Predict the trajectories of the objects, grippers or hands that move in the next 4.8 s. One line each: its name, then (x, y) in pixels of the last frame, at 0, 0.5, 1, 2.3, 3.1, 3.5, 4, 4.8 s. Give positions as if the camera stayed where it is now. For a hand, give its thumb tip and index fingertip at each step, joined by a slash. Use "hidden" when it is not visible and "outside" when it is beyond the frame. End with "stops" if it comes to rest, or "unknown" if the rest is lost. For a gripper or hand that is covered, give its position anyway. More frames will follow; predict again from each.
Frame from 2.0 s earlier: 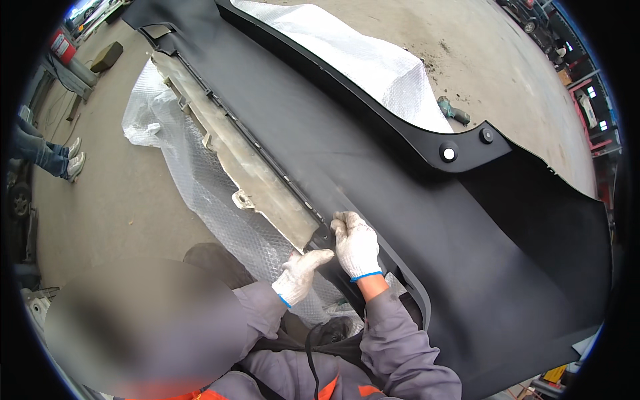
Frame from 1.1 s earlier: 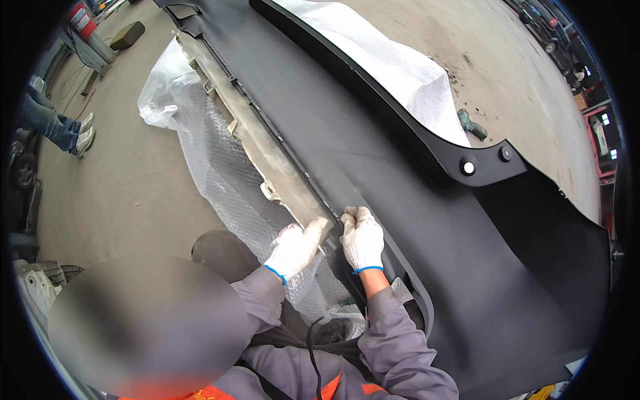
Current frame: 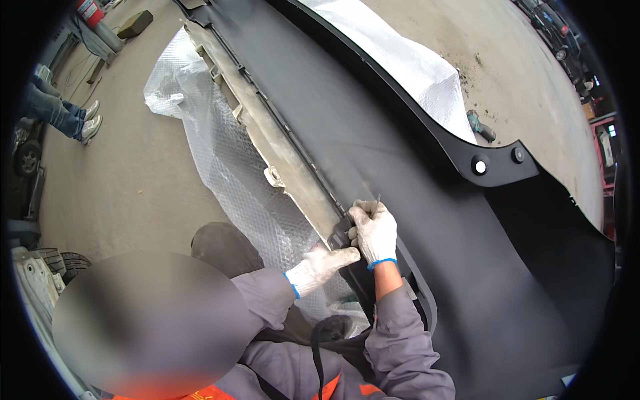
black car bumper with beige trim: (358, 145) (361, 146) (358, 145) (359, 144) (364, 142) (372, 147) (383, 146) (378, 141)
left hand: (350, 254)/(354, 257) (347, 264)/(348, 271) (349, 263)/(349, 268) (354, 270)/(350, 269) (353, 271)/(347, 268) (351, 268)/(349, 263) (347, 268)/(348, 262) (351, 265)/(352, 262)
right hand: (353, 209)/(355, 208) (351, 237)/(353, 232) (353, 237)/(359, 227) (350, 234)/(361, 230) (372, 237)/(382, 238) (331, 325)/(340, 321) (334, 269)/(338, 272) (359, 343)/(372, 328)

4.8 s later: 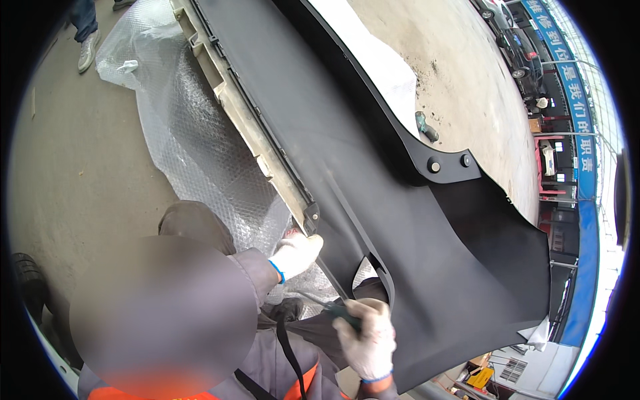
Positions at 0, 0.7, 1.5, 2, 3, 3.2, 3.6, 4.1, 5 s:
green-handled screwdriver: (338, 311) (350, 243) (348, 236) (342, 237) (335, 234) (337, 233) (338, 233) (343, 231) (335, 229)
right hand: (337, 320)/(351, 305) (361, 258)/(372, 241) (355, 249)/(363, 236) (354, 257)/(353, 239) (340, 255)/(350, 231) (347, 252)/(360, 238) (351, 250)/(353, 222) (347, 251)/(363, 228) (349, 248)/(366, 234)

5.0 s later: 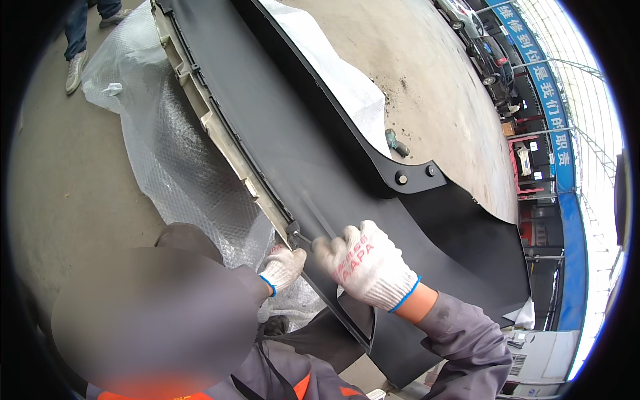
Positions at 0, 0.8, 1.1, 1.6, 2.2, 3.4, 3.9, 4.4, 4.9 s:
black car bumper with beige trim: (310, 148) (308, 146) (308, 147) (313, 149) (309, 148) (309, 152) (315, 167) (309, 166) (300, 156)
green-handled screwdriver: (314, 243) (323, 237) (319, 238) (312, 241) (312, 237) (342, 204) (309, 217) (304, 215) (306, 212)
left hand: (294, 263)/(292, 259) (296, 263)/(294, 258) (297, 264)/(296, 257) (296, 264)/(294, 259) (292, 259)/(291, 255) (287, 258)/(286, 255) (288, 271)/(283, 262) (251, 269)/(248, 266) (267, 259)/(260, 252)
right hand: (328, 259)/(342, 245) (339, 256)/(350, 232) (325, 252)/(348, 244) (334, 257)/(335, 237) (320, 253)/(339, 240) (345, 229)/(361, 206) (309, 241)/(326, 217) (304, 239)/(322, 218) (307, 236)/(323, 217)

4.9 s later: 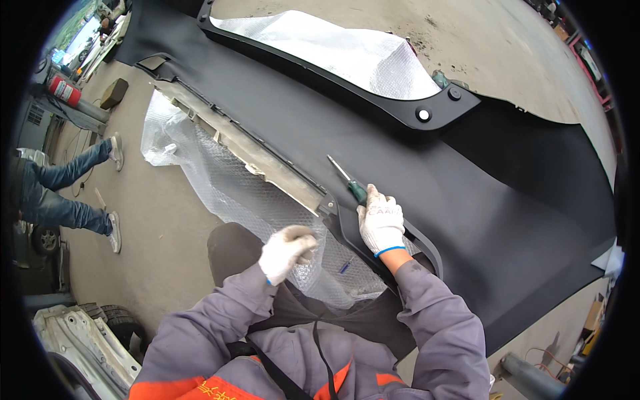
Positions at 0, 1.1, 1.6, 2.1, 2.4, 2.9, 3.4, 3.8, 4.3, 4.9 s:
black car bumper with beige trim: (325, 135) (315, 128) (311, 129) (311, 127) (311, 127) (311, 125) (316, 127) (314, 130) (315, 133) (304, 144)
green-handled screwdriver: (353, 186) (319, 185) (317, 185) (315, 185) (313, 185) (312, 184) (305, 185) (304, 189) (306, 187) (286, 147)
left hand: (316, 241)/(316, 236) (307, 223)/(307, 216) (301, 225)/(306, 216) (303, 220)/(307, 214) (301, 219)/(307, 215) (300, 218)/(306, 214) (295, 223)/(303, 221) (287, 209)/(305, 220) (301, 209)/(303, 216) (292, 210)/(301, 230)
right hand: (361, 210)/(373, 186) (327, 208)/(338, 188) (324, 208)/(336, 187) (322, 207)/(335, 187) (322, 207)/(334, 186) (320, 208)/(332, 186) (318, 217)/(308, 192) (305, 226)/(305, 197) (299, 231)/(304, 198) (298, 170)/(292, 144)

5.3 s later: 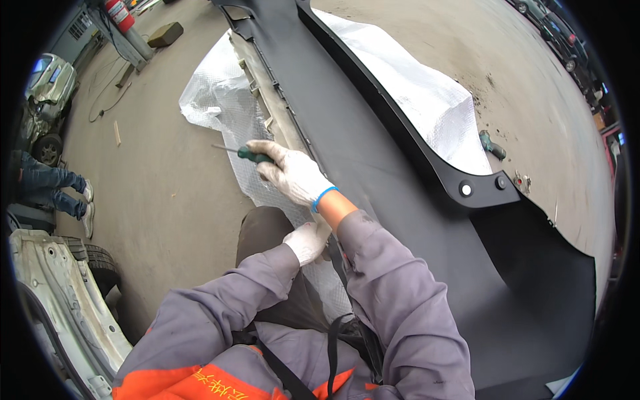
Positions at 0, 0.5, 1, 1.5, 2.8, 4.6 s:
green-handled screwdriver: (246, 153) (250, 139) (247, 141) (259, 135) (275, 127) (368, 222)
left hand: (327, 238)/(323, 240) (312, 239)/(322, 242) (316, 241)/(321, 232) (323, 236)/(330, 236) (328, 241)/(324, 241) (317, 212)/(324, 246)
right hand: (264, 164)/(255, 143) (266, 159)/(265, 139) (264, 159)/(263, 138) (273, 155)/(274, 134) (293, 145)/(292, 127) (375, 228)/(382, 224)

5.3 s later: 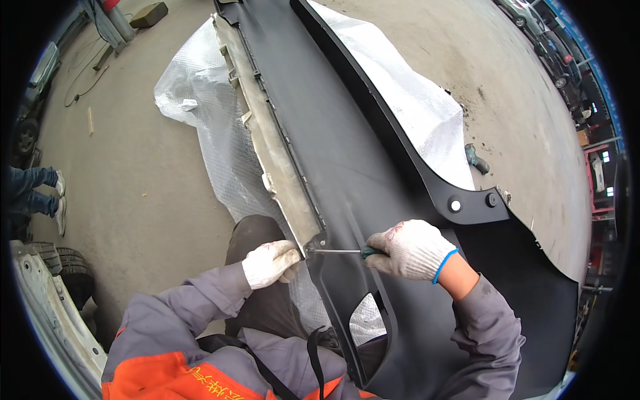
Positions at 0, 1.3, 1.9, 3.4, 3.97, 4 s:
black car bumper with beige trim: (355, 168) (354, 167) (351, 167) (362, 168) (433, 172) (427, 170)
green-handled screwdriver: (366, 252) (366, 253) (315, 248) (510, 397) hidden hidden
left hand: (298, 255)/(300, 262) (300, 249)/(296, 262) (305, 247)/(302, 251) (313, 236)/(324, 233) (391, 234)/(397, 230) (395, 235)/(402, 229)
right hand: (373, 259)/(382, 252) (370, 261)/(375, 253) (310, 255)/(319, 241) (526, 394)/(523, 389) (383, 322)/(383, 322) (379, 321)/(380, 321)

